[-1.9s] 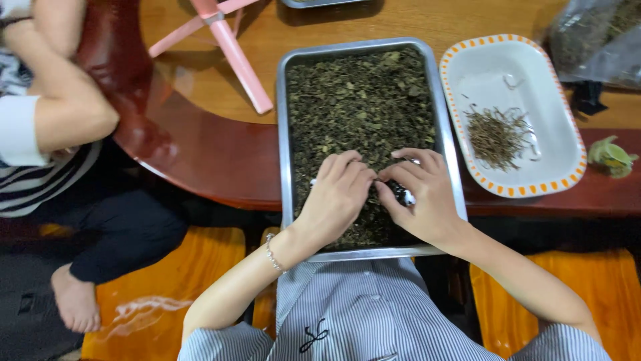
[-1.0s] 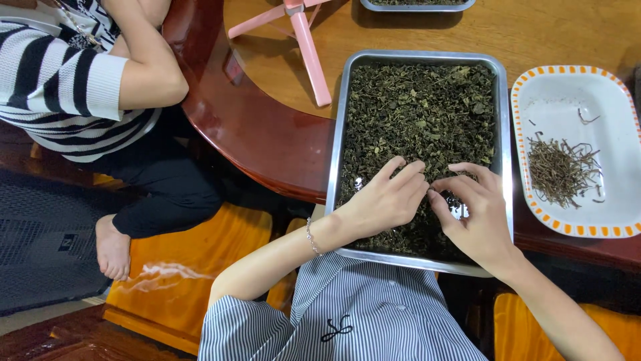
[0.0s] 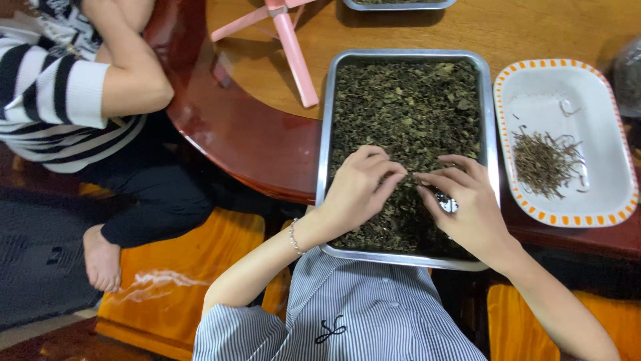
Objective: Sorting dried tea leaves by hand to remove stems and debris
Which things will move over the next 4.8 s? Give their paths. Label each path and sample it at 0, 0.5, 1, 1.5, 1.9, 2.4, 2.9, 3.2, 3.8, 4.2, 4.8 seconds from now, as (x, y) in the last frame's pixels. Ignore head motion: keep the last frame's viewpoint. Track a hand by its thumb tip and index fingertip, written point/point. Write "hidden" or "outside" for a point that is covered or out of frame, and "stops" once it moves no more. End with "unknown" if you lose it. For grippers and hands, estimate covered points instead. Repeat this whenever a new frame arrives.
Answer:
thin brown tea stem: (412, 175) (411, 182) (544, 157) hidden hidden hidden hidden hidden hidden hidden hidden
left hand: (401, 176)/(401, 173) (404, 183)/(407, 183) (374, 173)/(371, 172) (378, 204)/(373, 165) (382, 219)/(381, 169) (383, 218)/(383, 171) (395, 213)/(392, 168) (418, 193)/(419, 181) (388, 183)/(384, 164) (355, 243)/(370, 181) (377, 232)/(378, 176)
right hand: (419, 187)/(418, 180) (414, 184)/(417, 180) (548, 156)/(553, 154) (504, 169)/(499, 162) (463, 159)/(458, 157) (459, 162)/(456, 159) (444, 173)/(439, 159) (426, 190)/(425, 169) (436, 179)/(433, 165) (436, 198)/(434, 164) (419, 207)/(412, 197)

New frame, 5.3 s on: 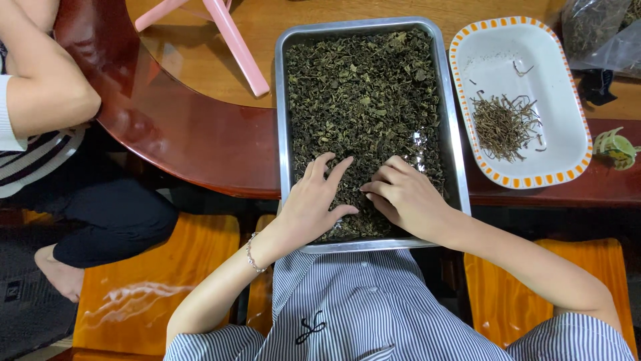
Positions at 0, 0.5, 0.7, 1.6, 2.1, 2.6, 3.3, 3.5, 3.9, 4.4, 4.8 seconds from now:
right hand: (369, 195)/(368, 192) (363, 192)/(366, 190) (356, 191)/(363, 192) (369, 188)/(377, 190) (412, 182)/(389, 188) (403, 173)/(389, 163) (530, 145)/(528, 136) (515, 138)/(517, 127) (525, 130)/(522, 116) (396, 165)/(396, 141) (370, 145)/(363, 144)

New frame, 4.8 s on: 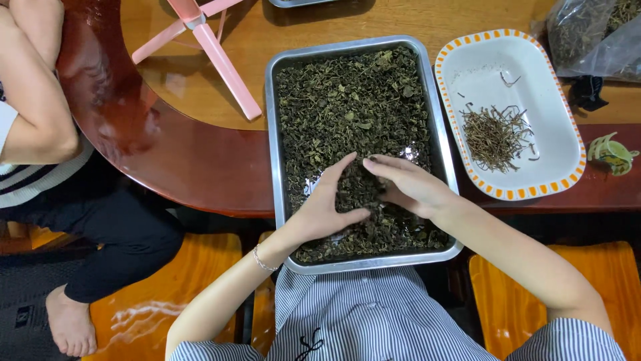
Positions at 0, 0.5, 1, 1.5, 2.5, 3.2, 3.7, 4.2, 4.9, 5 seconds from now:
handful of dried tea leaves: (361, 188) (363, 182) (364, 178) (359, 177) (371, 175) (380, 172) (349, 171) (348, 165) (355, 165) (359, 163)
left hand: (368, 216)/(357, 150) (350, 183)/(355, 154) (347, 174)/(354, 149) (337, 162)/(354, 152) (378, 191)/(376, 186) (376, 178)/(378, 166) (344, 188)/(343, 153) (334, 154)/(344, 147) (335, 146)/(355, 143) (335, 144)/(359, 143)
right hand: (359, 162)/(355, 160) (373, 156)/(361, 154) (380, 151)/(365, 149) (375, 154)/(364, 151) (375, 154)/(364, 162) (373, 153)/(355, 155) (353, 163)/(342, 157) (355, 158)/(338, 144) (362, 139)/(351, 130) (366, 136)/(354, 127)

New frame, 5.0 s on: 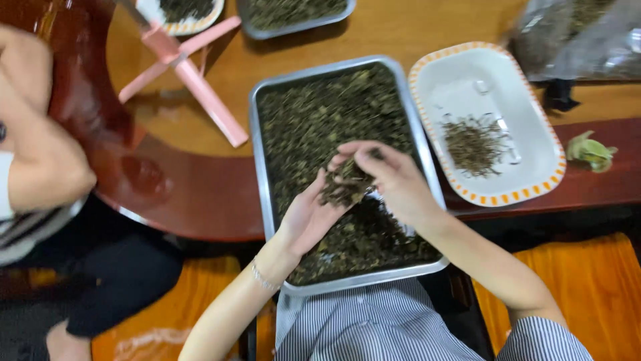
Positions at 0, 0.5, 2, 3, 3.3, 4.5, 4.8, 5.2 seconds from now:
handful of dried tea leaves: (350, 182) (347, 183) (349, 192) (342, 196) (340, 197) (344, 193) stops
left hand: (325, 165)/(348, 161) (321, 169)/(350, 168) (333, 185)/(356, 176) (330, 186)/(353, 171) (331, 185)/(354, 171) (346, 202)/(355, 170) (346, 201)/(356, 172) (346, 201)/(358, 175)
right hand: (353, 156)/(341, 149) (362, 153)/(345, 144) (396, 140)/(370, 137) (371, 184)/(360, 177) (353, 202)/(347, 193) (362, 192)/(364, 191) (364, 189)/(367, 189) (370, 187)/(372, 182)

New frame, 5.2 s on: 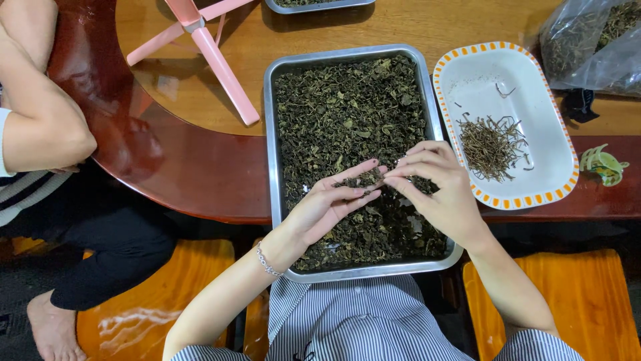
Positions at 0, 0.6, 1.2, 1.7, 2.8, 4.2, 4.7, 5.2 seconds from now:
handful of dried tea leaves: (364, 180) (368, 181) (363, 186) (355, 191) (361, 191) (349, 189) (347, 190) (354, 189)
left hand: (363, 191)/(376, 165) (363, 195)/(379, 162) (356, 195)/(377, 165) (350, 198)/(373, 167) (358, 180)/(377, 161) (320, 155)/(371, 153) (320, 153)/(374, 152) (325, 153)/(377, 157)
right hand: (389, 178)/(391, 174) (409, 186)/(408, 177) (383, 175)/(380, 172) (369, 182)/(370, 181) (517, 140)/(515, 139) (351, 196)/(356, 193) (348, 200)/(352, 198) (350, 203)/(361, 197)

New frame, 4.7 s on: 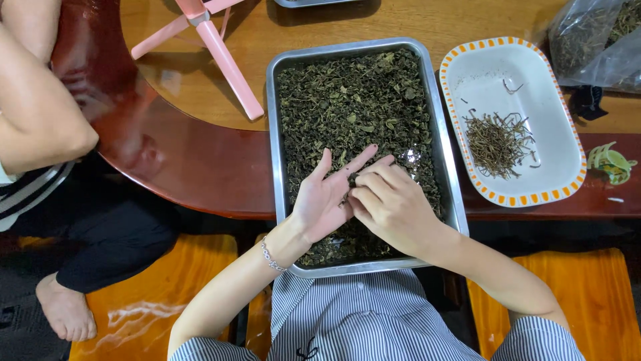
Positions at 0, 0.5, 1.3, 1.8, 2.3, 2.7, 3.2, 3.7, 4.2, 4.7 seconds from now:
thin brown tea stem: hidden hidden (385, 175) (391, 170) (507, 143) hidden hidden hidden hidden hidden
left hand: (324, 147)/(378, 147) (330, 147)/(382, 152) (347, 158)/(384, 158) (349, 161)/(385, 158) (350, 173)/(381, 151) (352, 169)/(379, 147) (356, 204)/(364, 155) (357, 241)/(348, 176) (356, 224)/(350, 168) (342, 214)/(343, 159)
right hand: (352, 195)/(356, 192) (354, 197)/(365, 192) (392, 175)/(394, 171) (405, 169)/(399, 162) (506, 147)/(514, 140) (459, 167)/(457, 161) (406, 236)/(406, 199) (377, 236)/(379, 182) (373, 196)/(369, 182) (372, 209)/(371, 203)

